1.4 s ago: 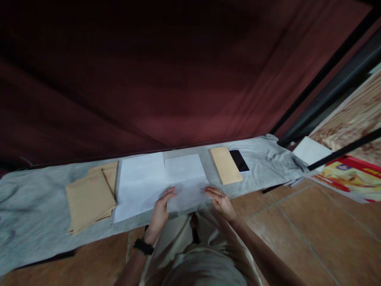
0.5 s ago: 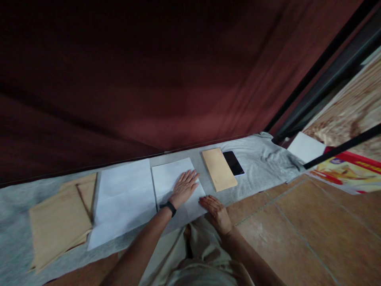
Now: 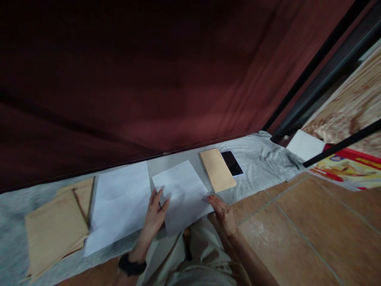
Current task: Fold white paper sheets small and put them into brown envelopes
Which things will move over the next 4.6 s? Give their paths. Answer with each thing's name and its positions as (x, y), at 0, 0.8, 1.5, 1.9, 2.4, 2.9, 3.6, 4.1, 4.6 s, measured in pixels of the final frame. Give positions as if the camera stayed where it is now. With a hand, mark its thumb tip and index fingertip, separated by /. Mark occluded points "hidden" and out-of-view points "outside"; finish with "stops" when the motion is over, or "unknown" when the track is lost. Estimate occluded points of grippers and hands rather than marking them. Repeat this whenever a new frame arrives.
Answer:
white paper sheet: (182, 194) (180, 189) (180, 187) (179, 185) (178, 184) (177, 185) (178, 184) (179, 186) (183, 198)
left hand: (167, 199)/(163, 190) (164, 192)/(165, 180) (180, 181)/(177, 171) (191, 214)/(190, 197) (182, 219)/(186, 204) (184, 218)/(186, 203) (184, 219)/(185, 204) (167, 225)/(177, 214) (153, 229)/(169, 214)
right hand: (217, 211)/(206, 199) (207, 206)/(199, 197) (204, 209)/(196, 198) (201, 210)/(195, 199) (189, 202)/(185, 192) (182, 180)/(184, 170) (191, 201)/(190, 189) (203, 214)/(197, 201) (207, 214)/(201, 213)

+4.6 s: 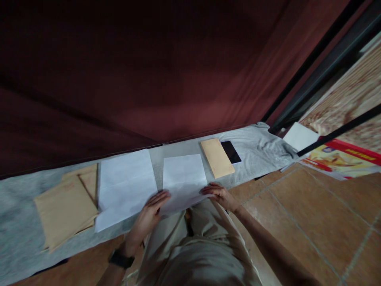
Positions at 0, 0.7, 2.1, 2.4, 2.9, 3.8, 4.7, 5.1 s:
white paper sheet: (185, 183) (183, 176) (180, 171) stops
left hand: (157, 210)/(171, 197) (166, 192)/(165, 196) (164, 178)/(162, 180) (164, 178)/(162, 180) (183, 176)/(181, 167) (177, 175)/(171, 166) (182, 172)/(176, 162) (177, 177)/(172, 166)
right hand: (207, 197)/(202, 196) (204, 182)/(203, 184) (191, 170)/(192, 162) (181, 175)/(183, 164) (185, 177)/(183, 167) (187, 168)/(188, 159) (191, 169)/(193, 159) (182, 170)/(183, 161)

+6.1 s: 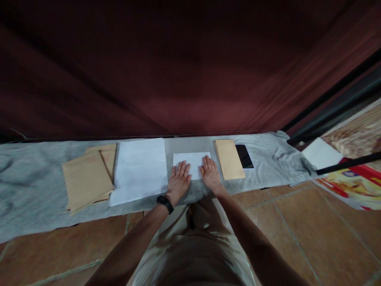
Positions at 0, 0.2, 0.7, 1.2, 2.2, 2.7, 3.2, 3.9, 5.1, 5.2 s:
white paper sheet: (193, 166) (194, 166) (192, 165) (191, 166) (191, 165) (191, 164) (191, 164) (200, 161) (194, 168) (193, 169)
left hand: (189, 176)/(190, 165) (189, 176)/(190, 165) (186, 176)/(183, 165) (196, 165)/(193, 156) (187, 169)/(181, 159) (182, 171)/(177, 161) unknown
right hand: (201, 168)/(204, 158) (201, 168)/(204, 159) (196, 171)/(198, 161) (199, 170)/(200, 161) (197, 166)/(201, 157) (202, 166)/(208, 157) (199, 170)/(202, 159) (214, 164)/(205, 162) (193, 175)/(192, 163) (194, 174)/(192, 164)

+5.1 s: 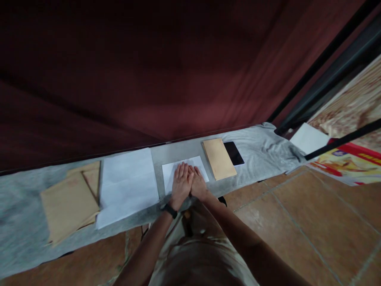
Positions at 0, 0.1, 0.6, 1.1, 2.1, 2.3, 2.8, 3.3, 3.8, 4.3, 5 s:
left hand: (191, 175)/(188, 165) (191, 173)/(188, 164) (180, 177)/(175, 166) (178, 178)/(176, 167) (191, 171)/(187, 162) (184, 171)/(178, 163) (178, 182)/(173, 171) (184, 191)/(186, 180) (184, 196)/(186, 185) (185, 199)/(187, 186) (185, 200)/(188, 188)
right hand: (185, 180)/(182, 169) (185, 180)/(183, 169) (193, 173)/(194, 163) (180, 171)/(179, 164) (194, 170)/(196, 160) (192, 170)/(196, 160) (192, 170)/(196, 160) (185, 179)/(184, 169) (194, 182)/(194, 172) (197, 186)/(195, 177) (183, 174)/(181, 168)

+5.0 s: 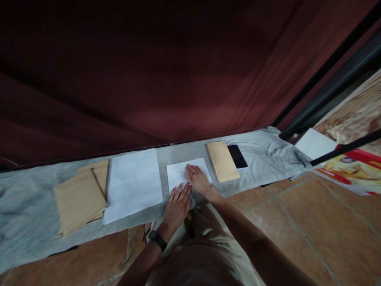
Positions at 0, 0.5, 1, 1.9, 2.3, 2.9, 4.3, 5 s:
left hand: (188, 200)/(192, 189) (188, 201)/(191, 188) (186, 200)/(181, 186) (187, 175)/(181, 166) (182, 177)/(179, 167) (183, 177)/(179, 167) (200, 196)/(200, 183) (198, 203)/(195, 187)
right hand: (187, 175)/(185, 169) (187, 177)/(187, 167) (198, 180)/(200, 169) (200, 181)/(202, 170) (194, 176)/(195, 167) (192, 171)/(195, 162) (203, 187)/(204, 176) (203, 195)/(203, 183)

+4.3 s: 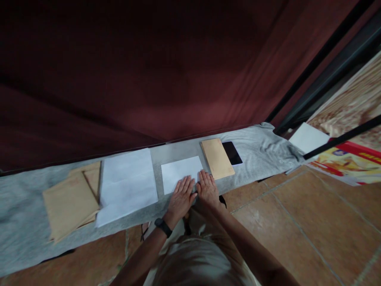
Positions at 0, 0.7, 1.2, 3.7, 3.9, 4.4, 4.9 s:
white paper sheet: (182, 173) (183, 174) (183, 173) (182, 172) (182, 166) (178, 176) (177, 184)
left hand: (195, 194)/(195, 182) (193, 201)/(190, 185) (186, 203)/(181, 187) (182, 204)/(178, 190) (181, 203)/(177, 189) (165, 189)/(173, 180) (175, 198)/(178, 194)
right hand: (198, 185)/(199, 174) (198, 193)/(198, 181) (201, 194)/(202, 181) (192, 177)/(194, 183) (194, 171)/(194, 177) (182, 192)/(174, 183) (187, 200)/(179, 192)

